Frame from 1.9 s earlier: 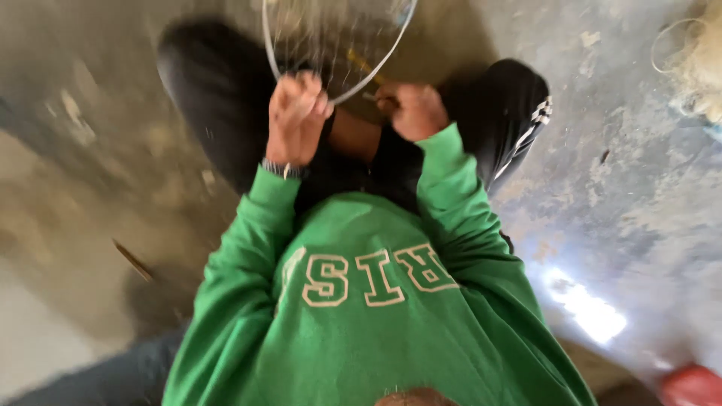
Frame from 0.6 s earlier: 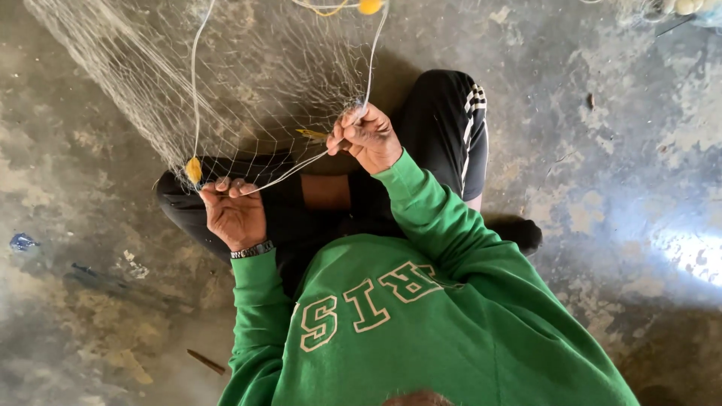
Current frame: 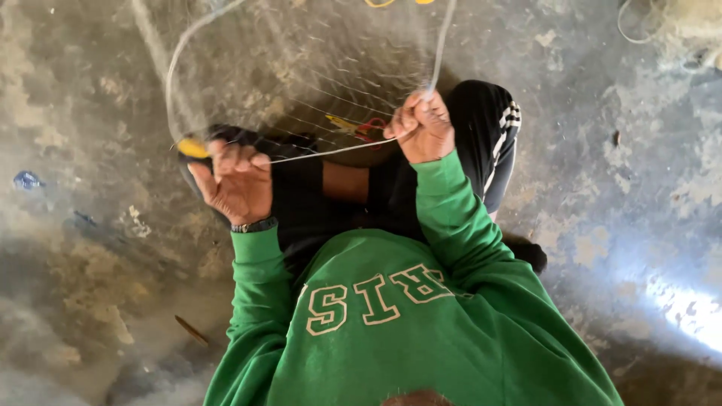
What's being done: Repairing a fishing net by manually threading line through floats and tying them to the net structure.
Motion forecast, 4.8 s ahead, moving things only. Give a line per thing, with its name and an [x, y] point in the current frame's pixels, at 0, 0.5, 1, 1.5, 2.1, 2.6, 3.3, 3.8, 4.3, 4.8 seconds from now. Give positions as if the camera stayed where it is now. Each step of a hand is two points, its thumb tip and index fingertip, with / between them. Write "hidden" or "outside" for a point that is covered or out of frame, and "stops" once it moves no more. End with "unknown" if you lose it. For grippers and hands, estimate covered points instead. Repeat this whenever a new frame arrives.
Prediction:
fishing net with white rope and yellow floats: [305, 73] [318, 83] [330, 91] [345, 91] [298, 95] [307, 87] [336, 83] [358, 82] [370, 80] [323, 104]
left hand: [197, 169]/[216, 148] [247, 166]/[249, 161] [242, 184]/[236, 175] [347, 177]/[340, 174] [217, 154]/[219, 142] [214, 174]/[224, 171] [223, 175]/[214, 176] [216, 192]/[214, 190] [251, 192]/[255, 188] [272, 185]/[280, 180]
right hand: [421, 106]/[411, 104] [458, 93]/[449, 90] [473, 86]/[461, 79] [358, 174]/[352, 149] [377, 173]/[372, 174] [381, 162]/[381, 162] [466, 146]/[471, 116] [545, 99]/[559, 74] [572, 74]/[566, 66] [394, 115]/[375, 123]

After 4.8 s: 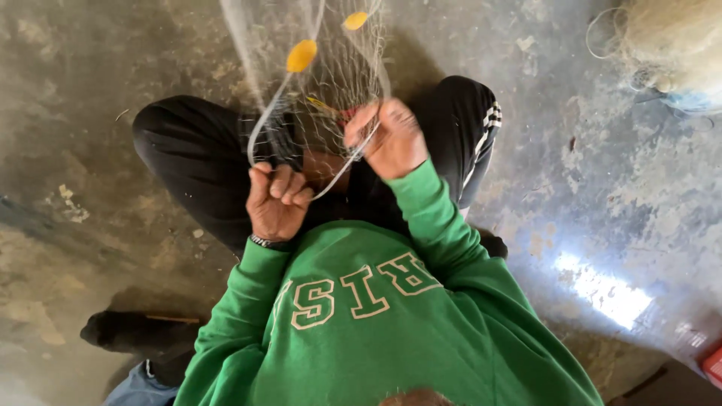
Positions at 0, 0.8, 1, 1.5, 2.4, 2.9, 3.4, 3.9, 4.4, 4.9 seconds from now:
fishing net with white rope and yellow floats: [316, 88] [345, 86] [343, 72] [349, 81] [347, 83] [334, 96] [332, 96] [400, 100] [350, 76] [334, 76]
left hand: [252, 172]/[264, 168] [196, 168]/[206, 164] [214, 175]/[220, 168] [276, 161]/[284, 160] [221, 156]/[229, 144] [223, 153]/[220, 166] [220, 160]/[224, 142] [187, 188]/[184, 186] [238, 209]/[207, 199] [224, 203]/[213, 192]
right hand: [390, 106]/[370, 113] [510, 85]/[498, 85] [506, 79]/[498, 81] [404, 122]/[389, 133] [509, 114]/[496, 120] [506, 106]/[494, 114] [487, 109]/[475, 119] [475, 99]/[454, 106] [454, 61]/[429, 69] [388, 93]/[366, 99]

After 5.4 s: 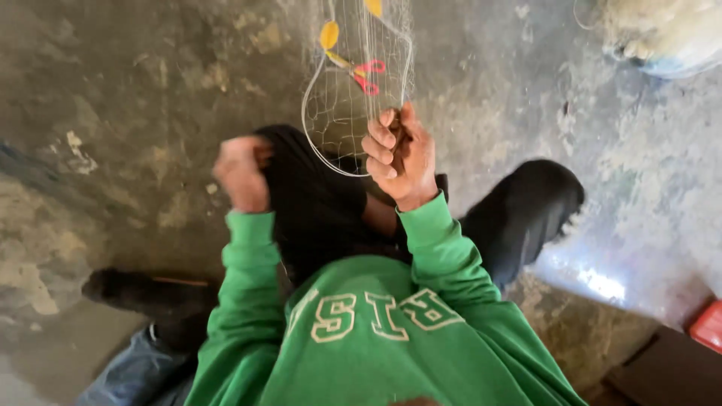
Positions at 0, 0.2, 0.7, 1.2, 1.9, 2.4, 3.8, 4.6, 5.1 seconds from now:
fishing net with white rope and yellow floats: [359, 85] [356, 106] [352, 126] [295, 129] [312, 135] [323, 144] [323, 157] stops
red-handled scissors: [358, 72] [358, 72] [358, 72] [358, 72] [383, 133] [406, 189] [370, 192] [373, 198] [365, 200]
left hand: [219, 150]/[258, 140] [294, 151]/[345, 151] [288, 186]/[298, 183] [259, 203]/[276, 203] [278, 196]/[285, 193] [278, 210]/[296, 215] [286, 234]/[308, 250] [285, 231]/[308, 251] [291, 227]/[313, 248]
right hand: [407, 104]/[386, 117] [402, 132]/[382, 150] [425, 122]/[409, 124] [369, 88]/[358, 84] [361, 128]/[349, 108] [405, 177]/[393, 174] [378, 199]/[384, 205] [381, 207]/[384, 213] [372, 207]/[382, 215]

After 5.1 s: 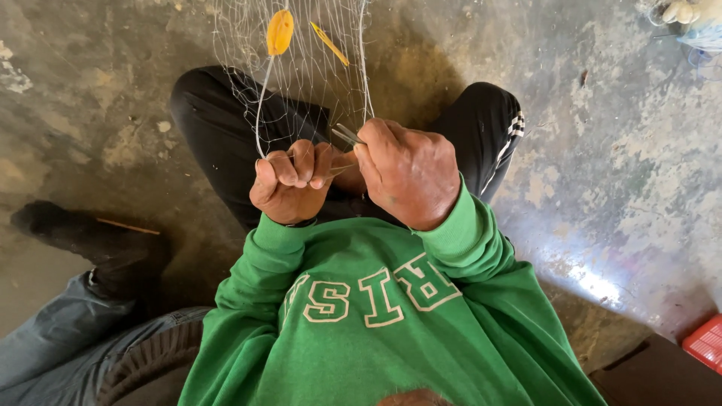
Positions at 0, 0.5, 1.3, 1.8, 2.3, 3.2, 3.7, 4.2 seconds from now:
fishing net with white rope and yellow floats: [300, 77] [298, 79] [303, 79] [303, 71] [296, 60] [284, 71] [285, 76] [289, 79]
red-handled scissors: [351, 136] [345, 132] [357, 132] [379, 146] [396, 156] [337, 172] [333, 169] [334, 163]
left hand: [262, 161]/[287, 189] [264, 165]/[291, 190] [252, 159]/[281, 189] [244, 159]/[271, 170] [297, 148]/[287, 161] [311, 153]/[283, 168] [321, 161]/[289, 178] [320, 160]/[291, 176]
right hand: [358, 140]/[369, 149] [354, 136]/[365, 144] [369, 136]/[374, 145] [366, 108]/[369, 104] [383, 137]/[389, 142] [327, 166]/[327, 162] stops

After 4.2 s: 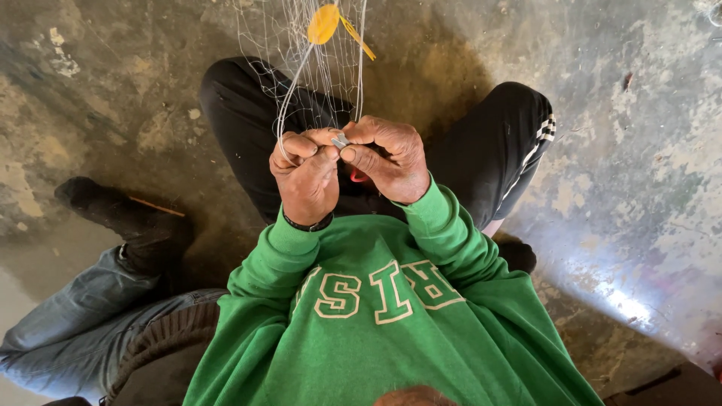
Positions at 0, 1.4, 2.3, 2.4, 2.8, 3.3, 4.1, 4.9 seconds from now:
fishing net with white rope and yellow floats: [310, 68] [309, 70] [311, 71] [312, 70] [324, 68] [328, 68] [333, 63] [333, 60]
red-handled scissors: [347, 152] [348, 152] [352, 144] [370, 150] [397, 106] [382, 86] stops
left hand: [336, 150]/[307, 165] [336, 154]/[311, 169] [335, 150]/[310, 164] [333, 149]/[307, 163] [306, 144]/[298, 157] [290, 136]/[289, 138] [266, 117]/[268, 111] [291, 123]/[267, 120]
right hand: [339, 151]/[344, 153] [344, 151]/[347, 153] [355, 147]/[350, 144] [369, 137]/[360, 141] [396, 86]/[399, 84] [416, 97]/[380, 93] [427, 110]/[418, 123] [419, 106]/[411, 114]

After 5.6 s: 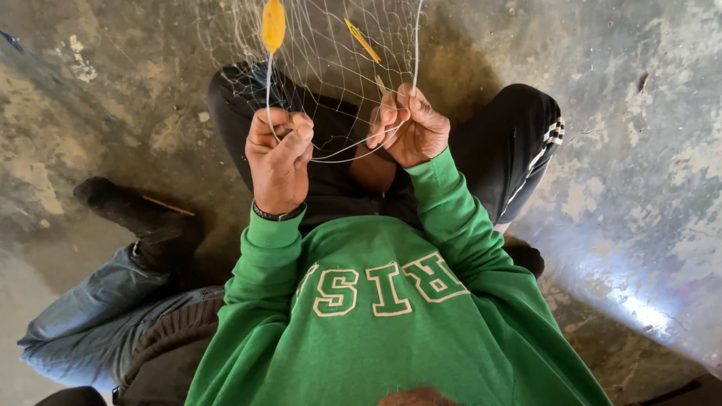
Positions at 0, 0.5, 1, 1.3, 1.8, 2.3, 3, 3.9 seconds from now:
fishing net with white rope and yellow floats: [322, 70] [269, 60] [284, 57] [288, 63] [288, 60] [302, 63] [294, 71] [301, 75]
yellow netting needle: [362, 41] [356, 31] [355, 40] [371, 45] [387, 104] [358, 108] [374, 90] [350, 138]
left hand: [308, 129]/[286, 123] [300, 139]/[274, 136] [312, 143]/[290, 135] [312, 137]/[288, 130] [316, 130]/[294, 120] [327, 139]/[310, 123] [326, 135]/[305, 143] [331, 132]/[303, 154]
right hand: [414, 100]/[406, 113] [358, 48]/[363, 40] [366, 49]/[365, 40] [381, 55]/[384, 48] [389, 121]/[377, 105] [365, 134]/[352, 85] [371, 114]/[367, 72] [343, 139]/[339, 136]

